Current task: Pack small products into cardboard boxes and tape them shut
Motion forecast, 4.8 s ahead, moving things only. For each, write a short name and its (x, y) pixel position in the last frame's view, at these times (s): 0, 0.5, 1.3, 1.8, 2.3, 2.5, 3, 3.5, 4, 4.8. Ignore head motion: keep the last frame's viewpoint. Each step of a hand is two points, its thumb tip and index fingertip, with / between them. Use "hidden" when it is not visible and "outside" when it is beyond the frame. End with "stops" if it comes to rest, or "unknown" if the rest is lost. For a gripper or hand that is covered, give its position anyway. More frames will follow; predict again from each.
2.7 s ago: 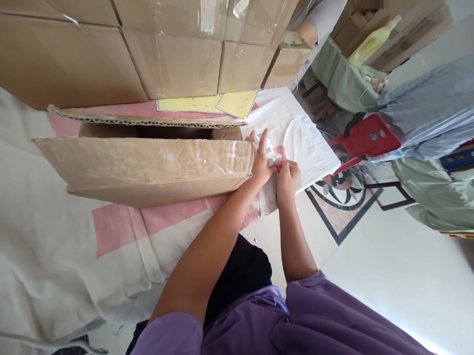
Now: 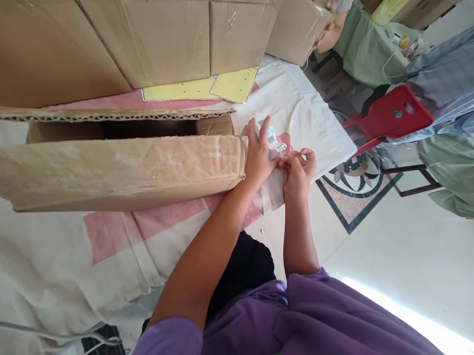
taped brown cardboard box: (130, 166) (130, 166) (130, 166) (130, 166) (130, 166) (130, 166) (130, 166) (130, 166) (130, 166) (172, 167)
white tape dispenser: (274, 141) (275, 141) (272, 142) (270, 141) (270, 141) (270, 141) (274, 143) (305, 146) (300, 137) (300, 137)
left hand: (282, 150)/(273, 117) (289, 147)/(272, 118) (281, 155)/(265, 118) (273, 159)/(266, 119) (275, 158)/(267, 119) (275, 158)/(267, 119) (279, 158)/(271, 117) (308, 152)/(308, 117) (285, 235)/(292, 227) (57, 206)/(72, 201)
right hand: (288, 156)/(301, 156) (285, 153)/(295, 155) (295, 144)/(290, 154) (283, 147)/(280, 160) (281, 154)/(280, 161) (280, 155)/(283, 162) (338, 160)/(323, 168) (342, 155)/(326, 164) (288, 239)/(275, 244) (221, 145)/(203, 138)

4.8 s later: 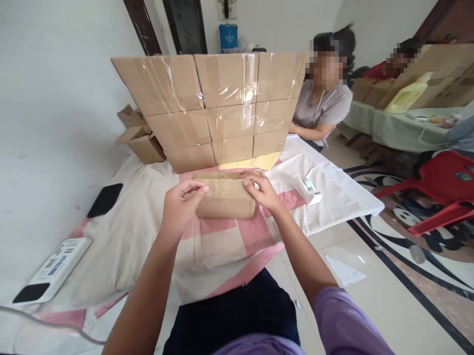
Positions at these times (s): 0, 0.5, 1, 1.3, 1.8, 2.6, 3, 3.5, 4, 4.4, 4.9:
taped brown cardboard box: (224, 196) (225, 191) (227, 192) (227, 191) (223, 189) (223, 191) (223, 193) (223, 194) (226, 194) (332, 199) (309, 148)
strip of clear tape: (224, 185) (225, 176) (233, 178) (231, 177) (221, 174) (223, 177) (224, 178) (223, 179) hidden hidden hidden
left hand: (207, 188)/(206, 189) (214, 178)/(211, 172) (219, 183)/(216, 180) (216, 181)/(212, 177) (199, 168)/(197, 165) (198, 179)/(202, 173) (202, 178)/(200, 170) (201, 181)/(203, 177) unknown
right hand: (245, 183)/(239, 180) (247, 189)/(237, 180) (246, 187)/(244, 172) (247, 184)/(245, 172) (247, 185)/(244, 174) (247, 187)/(244, 177) (247, 188)/(244, 178) (247, 185)/(243, 178) (247, 211)/(254, 178) (364, 217)/(399, 185) (310, 153)/(335, 143)

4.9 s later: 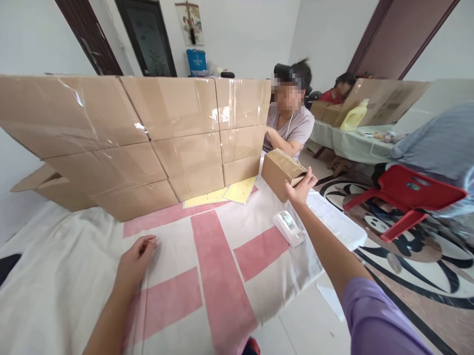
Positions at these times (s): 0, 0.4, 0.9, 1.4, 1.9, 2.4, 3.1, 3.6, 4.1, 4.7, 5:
taped brown cardboard box: (283, 174) (273, 165) stops
cardboard box with notched flaps: (58, 187) (58, 187) (58, 187) (51, 182) (70, 175) (98, 193) (168, 239) (195, 253) (196, 238) stops
purple tissue pack: hidden hidden hidden (87, 171) (106, 176) (56, 181) (212, 276) (256, 274) (254, 259) stops
right hand: (285, 181)/(308, 168) (274, 176)/(295, 161) (176, 221)/(186, 210) (60, 199)/(86, 186) (100, 189)/(123, 178) (32, 205)/(56, 181) (205, 304)/(213, 258) (249, 290)/(251, 248) (245, 272)/(252, 242) (244, 270)/(252, 241) (244, 267)/(253, 240)

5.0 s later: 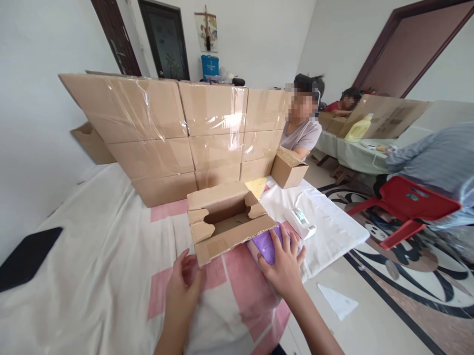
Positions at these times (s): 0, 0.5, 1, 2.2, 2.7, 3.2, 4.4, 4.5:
purple tissue pack: (272, 244) (271, 244) (271, 247) (271, 247) (271, 247) (271, 247) outside outside
left hand: (201, 263)/(189, 250) (198, 266)/(192, 256) (200, 264)/(194, 257) (201, 268)/(197, 260) (200, 269)/(197, 260) (200, 266)/(198, 258) (206, 335)/(244, 318) (208, 345)/(250, 331)
right hand: (262, 252)/(270, 230) (259, 251)/(269, 230) (271, 199)/(265, 199) (262, 187)/(264, 189) (263, 186)/(265, 187) (259, 187)/(261, 188) outside outside

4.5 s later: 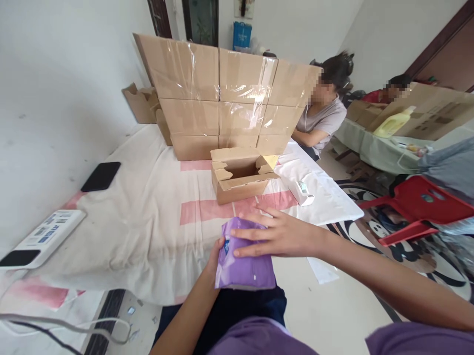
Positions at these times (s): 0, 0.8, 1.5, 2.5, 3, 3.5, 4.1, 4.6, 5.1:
cardboard box with notched flaps: (241, 175) (239, 181) (239, 177) (231, 174) (232, 175) (237, 178) (232, 176) (219, 177) (219, 177)
purple tissue pack: (246, 255) (247, 140) (231, 170) (232, 174) (238, 173) (238, 173) hidden hidden hidden
left hand: (222, 233)/(248, 241) (227, 176)/(232, 171) (223, 178)/(219, 185) (218, 175)/(222, 181) (207, 175)/(219, 177) (225, 196)/(222, 169) (216, 171)/(217, 149) (282, 187)/(290, 177) (311, 207)/(308, 177)
right hand: (263, 243)/(234, 255) (251, 176)/(254, 114) (243, 177)/(222, 168) (231, 172)/(235, 177) (237, 156)/(237, 158) (268, 165)/(262, 163) (265, 162)/(266, 153) (303, 164)/(296, 163) (318, 193)/(314, 190)

